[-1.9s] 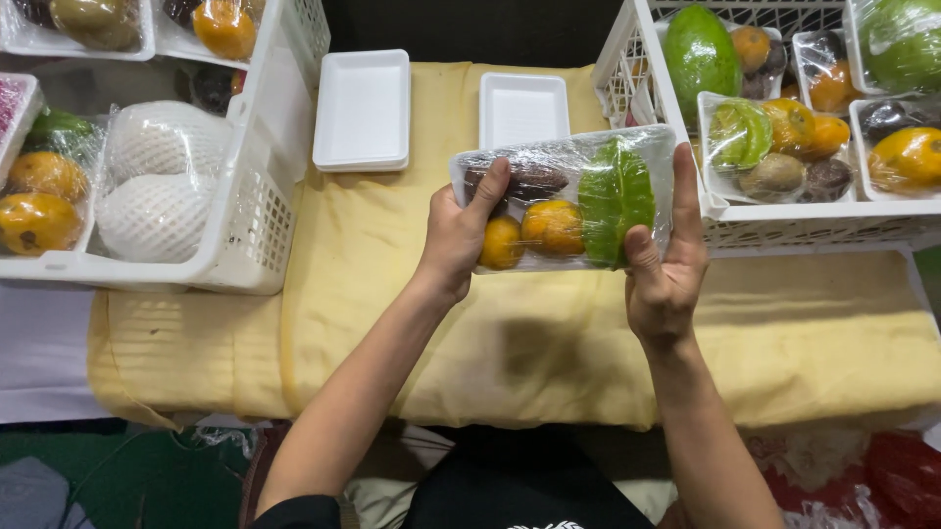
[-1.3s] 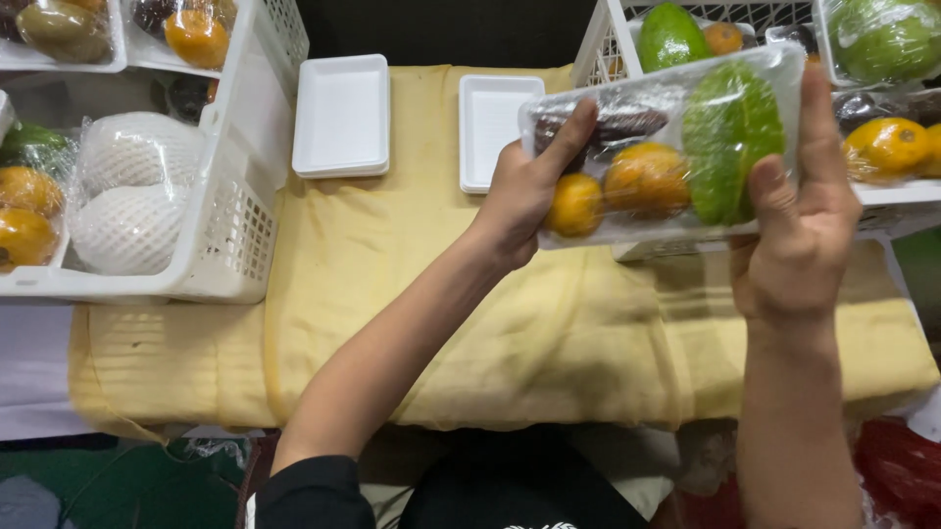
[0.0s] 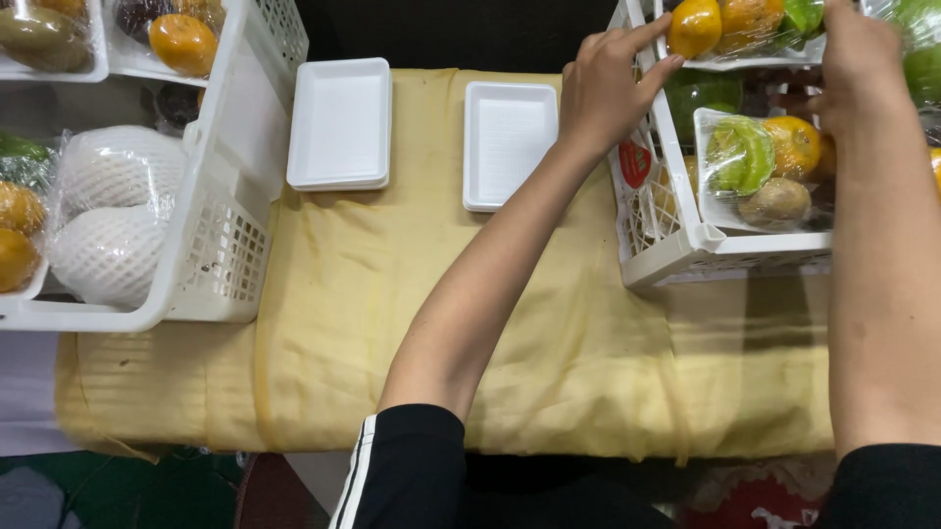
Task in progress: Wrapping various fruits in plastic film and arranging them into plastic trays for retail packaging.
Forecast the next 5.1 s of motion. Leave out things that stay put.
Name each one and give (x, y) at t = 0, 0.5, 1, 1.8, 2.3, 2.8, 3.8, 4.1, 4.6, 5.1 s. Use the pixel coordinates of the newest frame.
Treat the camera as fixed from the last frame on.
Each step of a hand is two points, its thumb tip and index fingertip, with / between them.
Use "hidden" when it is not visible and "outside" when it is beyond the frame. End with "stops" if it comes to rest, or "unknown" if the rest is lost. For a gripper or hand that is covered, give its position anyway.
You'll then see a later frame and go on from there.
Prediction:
wrapped tray of starfruit, oranges and dark fruit: (753, 21) (756, 22) (747, 15) (746, 15) (726, 15) stops
wrapped tray of two foam-netted fruits: (118, 212) (118, 212) (118, 212) (118, 212) (118, 212) (118, 212) (107, 219) (98, 213) (3, 123) (195, 182)
left hand: (678, 61)/(667, 13) (696, 42)/(690, 6) (693, 26)/(665, 41) (680, 31)/(664, 5) (546, 169)/(548, 114) (285, 252)/(296, 195) (140, 178)/(54, 208) (135, 180)/(51, 191) outside unknown
right hand: outside/(831, 17) outside outside outside unknown

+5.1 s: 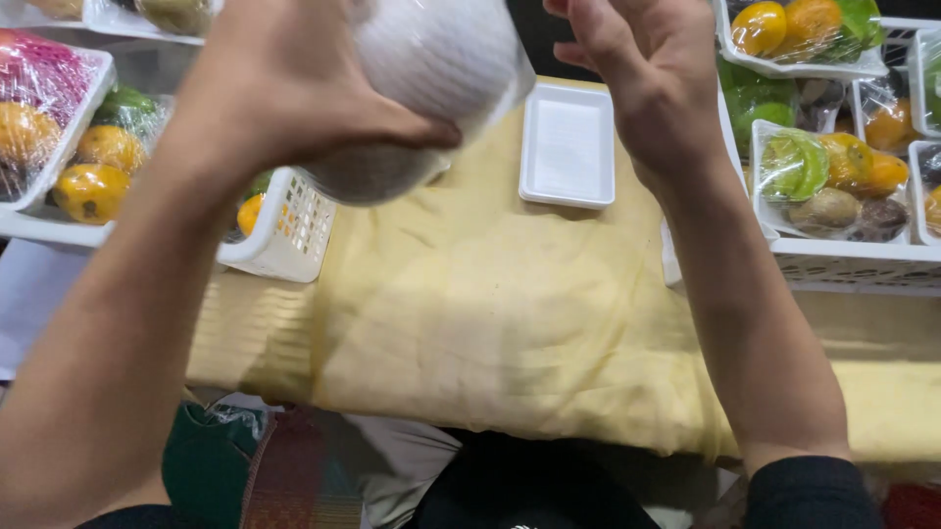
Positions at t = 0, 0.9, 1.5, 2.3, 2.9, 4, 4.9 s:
wrapped tray of two foam-netted fruits: (300, 140) (532, 246) (533, 251) (527, 254) (529, 252) (524, 253) (519, 257)
right hand: (578, 6)/outside (584, 242)/(579, 229) (602, 209)/(599, 202) (566, 208)/(573, 213) (575, 187)/(578, 195) (579, 186)/(576, 186) (584, 219)/(558, 185)

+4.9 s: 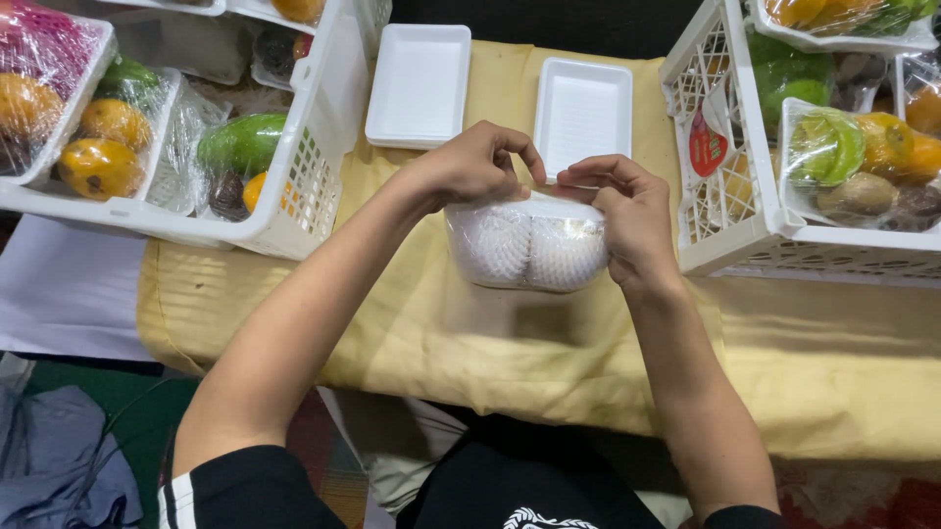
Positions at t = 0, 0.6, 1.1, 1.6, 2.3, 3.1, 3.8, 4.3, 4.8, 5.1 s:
left hand: (526, 196)/(542, 185) (524, 183)/(544, 181) (525, 185)/(544, 183) (515, 166)/(497, 181) (504, 170)/(487, 175) (498, 186)/(495, 202) (509, 186)/(496, 185) (500, 161)/(485, 172) (503, 176)/(489, 195) (500, 173)/(503, 185)
right hand: (596, 203)/(571, 167) (604, 178)/(586, 163) (558, 203)/(566, 191) (553, 206)/(570, 199) (556, 216)/(567, 205) (533, 209)/(535, 178) (509, 221)/(520, 183) (515, 224)/(525, 169) (509, 222)/(509, 184) (507, 220)/(510, 187)

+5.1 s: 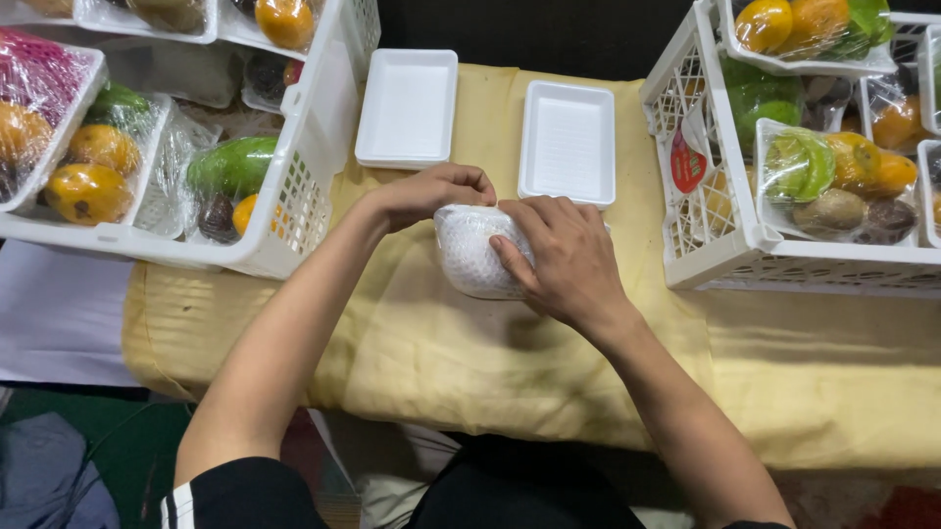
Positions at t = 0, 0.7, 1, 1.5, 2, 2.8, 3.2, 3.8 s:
wrapped tray of two foam-netted fruits: (509, 251) (513, 251) (522, 250) (527, 252) (529, 227) (558, 210) (545, 271) (539, 278)
left hand: (488, 193)/(491, 204) (496, 212)/(503, 201) (491, 218)/(501, 205) (491, 223)/(501, 211) (450, 153)/(455, 132) (503, 199)/(522, 198) (536, 221)/(528, 238) (531, 235)/(538, 231)
right hand: (495, 239)/(497, 207) (514, 203)/(523, 201) (578, 191)/(569, 210) (583, 208)/(585, 210) (581, 226)/(588, 178) (645, 213)/(670, 174) (582, 238)/(576, 216) (565, 229)/(559, 223)

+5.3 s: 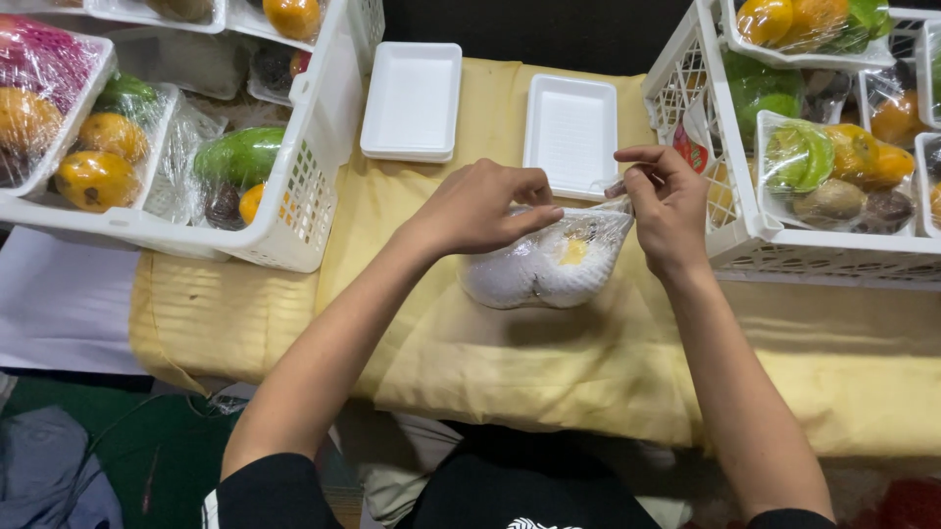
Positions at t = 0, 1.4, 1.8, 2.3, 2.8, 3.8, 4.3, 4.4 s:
wrapped tray of two foam-netted fruits: (541, 257) (540, 262) (539, 258) (533, 237) (532, 235) stops
left hand: (557, 215)/(550, 211) (550, 198)/(548, 195) (554, 189)/(550, 186) (543, 187)/(540, 185) (540, 191)/(560, 185) (528, 185)/(565, 190) stops
right hand: (631, 168)/(619, 151) (599, 176)/(605, 180) (603, 172)/(609, 176) (590, 172)/(597, 173) (577, 194)/(575, 161) (654, 194)/(642, 179) (614, 218)/(616, 185) (610, 217)/(610, 188)

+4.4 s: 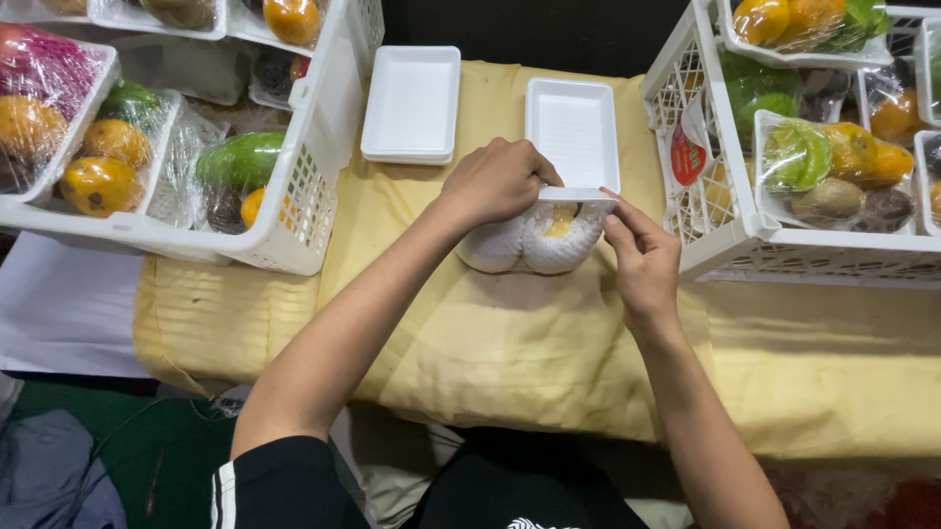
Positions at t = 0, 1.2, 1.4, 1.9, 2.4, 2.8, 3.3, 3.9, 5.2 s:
wrapped tray of two foam-netted fruits: (531, 229) (525, 220) (523, 223) (524, 222) (526, 224) (525, 221) (525, 221) (529, 226) (529, 197)
left hand: (524, 179)/(561, 187) (508, 159)/(510, 149) (522, 170)/(511, 174) (519, 154)/(500, 162) (530, 154)/(515, 162) (522, 172)/(510, 179) (525, 169)/(537, 177) (549, 199)/(535, 201) (491, 221)/(483, 159)
right hand: (607, 217)/(607, 188) (562, 194)/(583, 175) (562, 197)/(584, 179) (561, 203)/(583, 182) (564, 213)/(581, 187) (564, 209)/(581, 187) (566, 199)/(577, 183) (565, 200)/(571, 187) (605, 139)/(576, 170)

